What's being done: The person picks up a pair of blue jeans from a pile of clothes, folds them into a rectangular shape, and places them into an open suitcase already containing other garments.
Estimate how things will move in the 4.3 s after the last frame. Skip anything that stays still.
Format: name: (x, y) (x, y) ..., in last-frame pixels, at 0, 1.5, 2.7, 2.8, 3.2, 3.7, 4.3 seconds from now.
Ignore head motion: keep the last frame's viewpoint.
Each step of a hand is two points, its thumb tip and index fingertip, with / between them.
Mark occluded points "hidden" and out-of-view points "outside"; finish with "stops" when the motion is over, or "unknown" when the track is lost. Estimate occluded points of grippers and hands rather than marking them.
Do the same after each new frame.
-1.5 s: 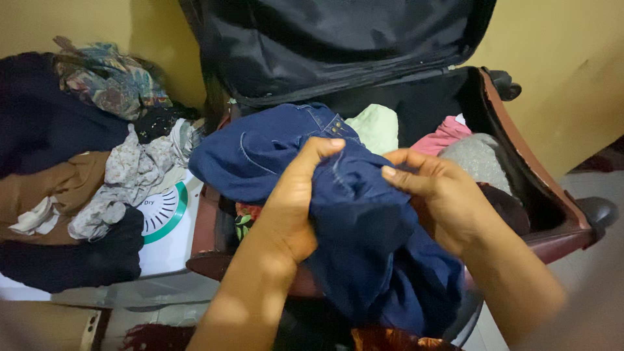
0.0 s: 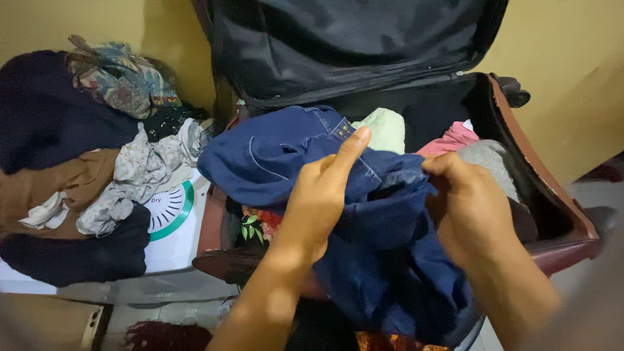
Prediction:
blue jeans: (356, 210) (357, 208) (344, 212) (343, 207) (341, 202) (342, 210) (340, 225)
left hand: (360, 138)/(378, 161) (373, 152)/(368, 173) (312, 170)/(330, 179) (305, 163)/(323, 175) (253, 143)/(260, 146) (296, 165)/(324, 165) (371, 182)/(376, 172)
right hand: (432, 162)/(409, 169) (387, 202)/(399, 158) (423, 186)/(422, 160) (432, 175)/(427, 165) (521, 128)/(502, 148) (401, 163)/(375, 180) (401, 172)/(414, 170)

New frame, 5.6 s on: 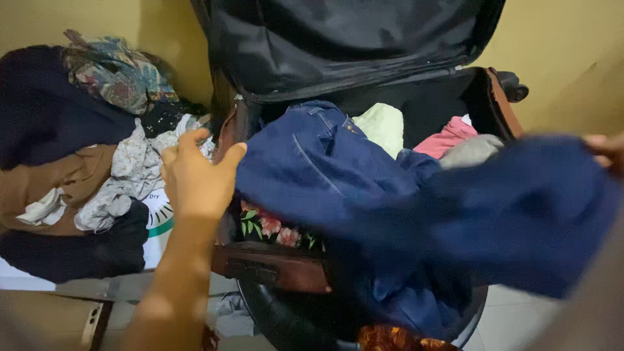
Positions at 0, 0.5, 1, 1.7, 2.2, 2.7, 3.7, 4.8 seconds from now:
blue jeans: (385, 210) (347, 227) (332, 220) (332, 196) (325, 183) (330, 180) (317, 210) (319, 208)
left hand: (245, 145)/(208, 130) (295, 172)/(303, 165) (279, 135)/(242, 118) (286, 146)/(308, 124) (207, 84)/(262, 92) (237, 87)/(245, 56) (240, 71)/(259, 77) (223, 106)/(234, 103)
right hand: (496, 166)/(478, 172) (363, 207)/(384, 141) (370, 230)/(368, 214) (388, 175)/(384, 166) (409, 164)/(393, 163) (492, 72)/(463, 68) (443, 130)/(411, 112) (442, 136)/(439, 122)

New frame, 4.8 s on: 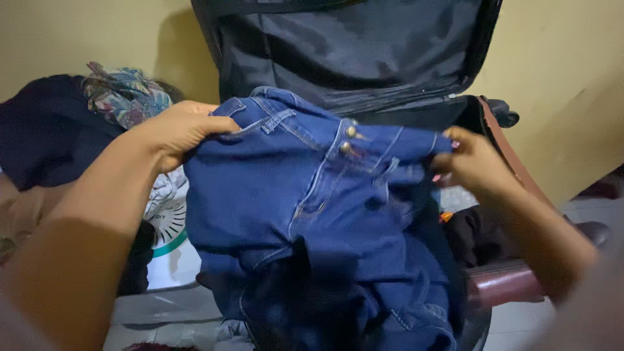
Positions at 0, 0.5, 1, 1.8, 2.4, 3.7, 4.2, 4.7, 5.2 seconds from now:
blue jeans: (322, 224) (327, 241) (346, 206) (350, 203) (397, 139) (329, 217) (373, 131) (347, 207) (297, 230)
left hand: (236, 131)/(245, 129) (255, 148)/(257, 163) (234, 118)/(249, 132) (301, 92)/(318, 89) (171, 45)/(184, 26) (201, 166)/(221, 154) (145, 106)/(183, 104) (185, 152)/(204, 138) (186, 184)/(205, 172)
right hand: (434, 158)/(430, 146) (404, 179)/(393, 188) (444, 146)/(445, 123) (403, 138)/(391, 117) (448, 106)/(475, 102) (398, 275)/(398, 224) (506, 139)/(513, 154) (454, 216)/(472, 203) (369, 330)/(325, 296)

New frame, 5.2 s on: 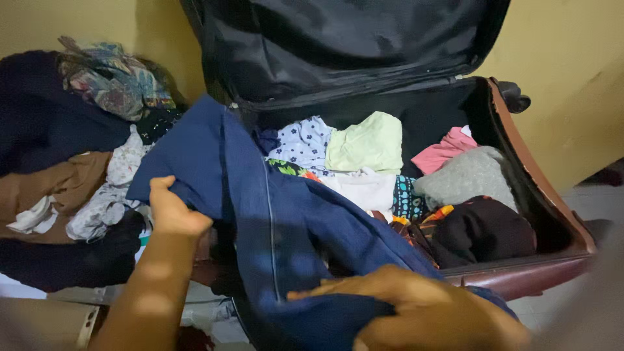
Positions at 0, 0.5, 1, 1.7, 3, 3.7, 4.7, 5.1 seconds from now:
blue jeans: (288, 224) (278, 229) (279, 219) (291, 205) (280, 207) (285, 196) (298, 206) (298, 214)
left hand: (172, 170)/(194, 157) (158, 189)/(190, 177) (129, 186)/(169, 160) (153, 197)/(188, 173) (159, 187)/(198, 174) (195, 165)/(232, 157) (231, 166)/(258, 162) (238, 166)/(265, 166)
right hand: outside/(311, 304) (363, 223)/(375, 206) (414, 201)/(418, 198) (378, 177)/(361, 188) (371, 176)/(376, 178) (342, 185)/(344, 182) (330, 210)/(339, 224) (355, 195)/(346, 218)

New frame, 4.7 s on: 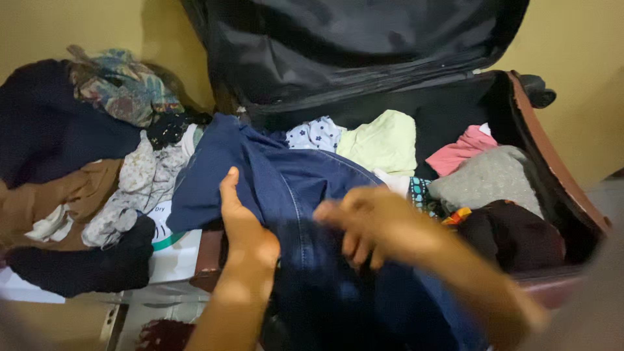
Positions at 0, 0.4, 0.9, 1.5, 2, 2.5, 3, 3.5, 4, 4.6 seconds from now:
blue jeans: (302, 210) (302, 217) (311, 206) (306, 201) (319, 155) (317, 184) (316, 194) (318, 194) (345, 160) (340, 181)
left hand: (233, 170)/(262, 163) (240, 169)/(269, 168) (242, 172)/(264, 169) (206, 159)/(226, 154) (150, 81)/(193, 79) (247, 144)/(261, 140) (252, 159)/(285, 155) (245, 158)/(276, 152) (208, 73)/(247, 69) (270, 151)/(280, 143)
right hand: (335, 214)/(345, 227) (361, 198)/(351, 221) (316, 254)/(328, 231) (373, 228)/(379, 209) (396, 149)/(382, 158) (386, 199)/(375, 202) (365, 167)/(353, 187) (378, 195)/(366, 214) (421, 192)/(403, 195) (424, 251)/(433, 238)

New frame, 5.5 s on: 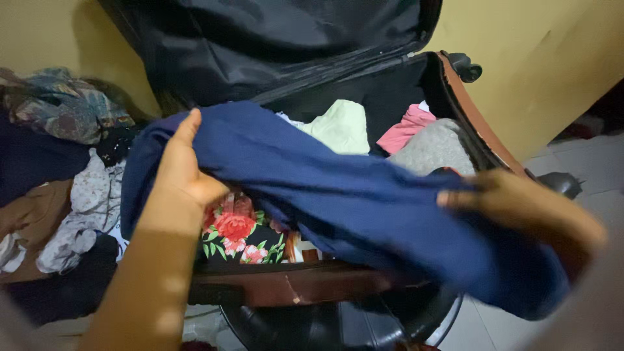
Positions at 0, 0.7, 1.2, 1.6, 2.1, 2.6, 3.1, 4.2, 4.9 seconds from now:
blue jeans: (331, 190) (307, 200) (257, 202) (271, 176) (354, 166) (322, 150) (367, 144) (358, 175) (299, 217)
left hand: (195, 109)/(226, 111) (186, 176)/(229, 160) (94, 156)/(139, 129) (46, 77)/(180, 45) (300, 53)/(338, 62) (493, 156)/(467, 151) (487, 314)/(448, 239) (350, 182)/(314, 116) (205, 167)/(227, 161)
right hand: (454, 204)/(462, 183) (359, 209)/(352, 210) (326, 181)/(328, 150) (314, 158)/(309, 144) (408, 133)/(389, 95) (397, 179)/(395, 173) (363, 197)/(356, 193) (397, 118)/(366, 111) (326, 212)/(342, 187)

